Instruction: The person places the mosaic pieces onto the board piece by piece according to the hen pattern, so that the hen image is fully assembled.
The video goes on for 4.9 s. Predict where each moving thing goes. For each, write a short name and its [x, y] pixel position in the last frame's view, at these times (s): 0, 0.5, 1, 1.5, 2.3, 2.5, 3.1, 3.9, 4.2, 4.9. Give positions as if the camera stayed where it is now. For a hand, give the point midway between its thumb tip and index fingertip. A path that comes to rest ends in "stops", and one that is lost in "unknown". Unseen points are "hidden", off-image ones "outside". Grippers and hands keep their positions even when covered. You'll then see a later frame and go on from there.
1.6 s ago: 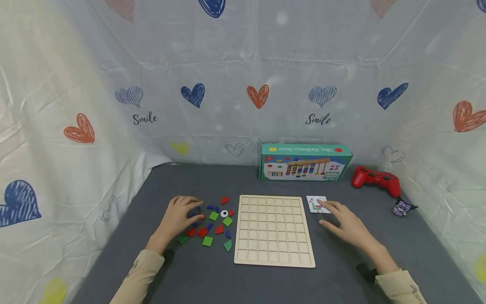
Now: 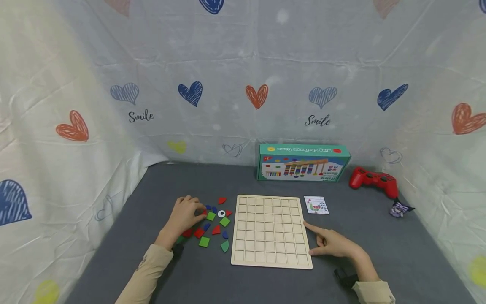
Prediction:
small red triangle piece: [204, 213] [220, 211] [230, 213] [239, 214] [242, 215] stops
left hand: [205, 215] [220, 213] [231, 216] [239, 216] [240, 216] [242, 216] [239, 215] [224, 208] [220, 204] [220, 200]

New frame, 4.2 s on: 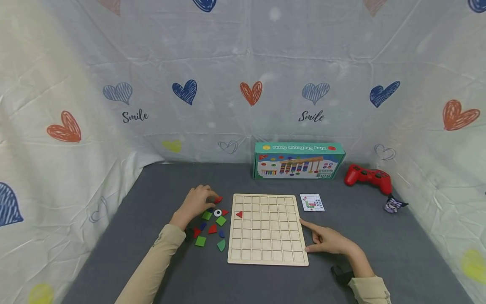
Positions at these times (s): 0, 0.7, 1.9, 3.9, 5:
red quarter-circle piece: [219, 199] [218, 199] [217, 200] [244, 204] [245, 205]
left hand: [216, 203] [216, 199] [215, 200] [240, 205] [240, 208]

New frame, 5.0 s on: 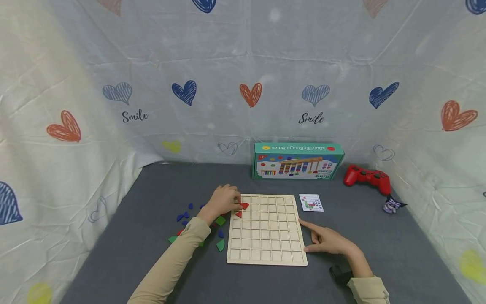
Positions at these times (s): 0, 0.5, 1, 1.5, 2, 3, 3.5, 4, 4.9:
round white eye piece: hidden hidden hidden hidden hidden hidden [217, 213] [216, 212] [231, 211]
left hand: [240, 208] [243, 206] [244, 208] [246, 209] [243, 208] [225, 212] [217, 215] [216, 214] [230, 214]

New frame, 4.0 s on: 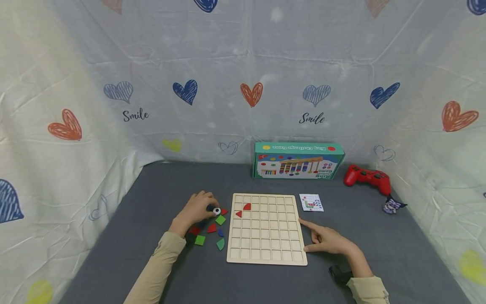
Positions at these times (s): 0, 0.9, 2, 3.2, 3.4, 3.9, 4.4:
round white eye piece: [216, 211] [232, 211] [241, 213] [247, 214] stops
left hand: [216, 213] [231, 214] [240, 215] [242, 216] [242, 216] [241, 214] [233, 213]

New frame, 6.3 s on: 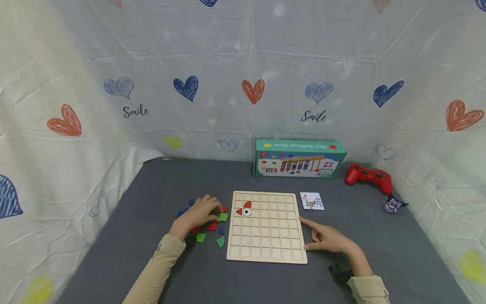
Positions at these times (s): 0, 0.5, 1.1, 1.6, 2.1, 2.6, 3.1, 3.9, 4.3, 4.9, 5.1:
light green square piece: [223, 217] [231, 217] [241, 218] [245, 220] stops
left hand: [220, 218] [227, 218] [237, 219] [242, 221] [243, 222] [243, 223] [236, 220] [214, 215] [204, 213] stops

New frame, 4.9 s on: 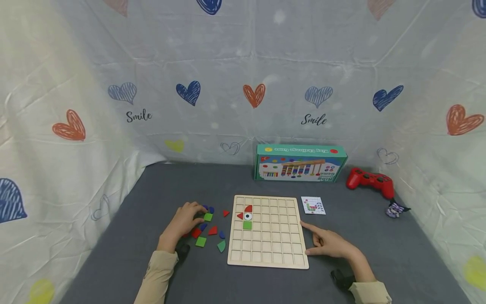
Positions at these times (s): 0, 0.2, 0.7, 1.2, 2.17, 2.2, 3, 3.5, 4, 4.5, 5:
light green square piece: [208, 217] [208, 217] [214, 215] [226, 218] [244, 230] [244, 231] [248, 235] stops
left hand: [204, 217] [204, 217] [210, 216] [222, 218] [240, 231] [241, 231] [243, 236] [244, 237] [244, 236] [232, 235] [216, 235]

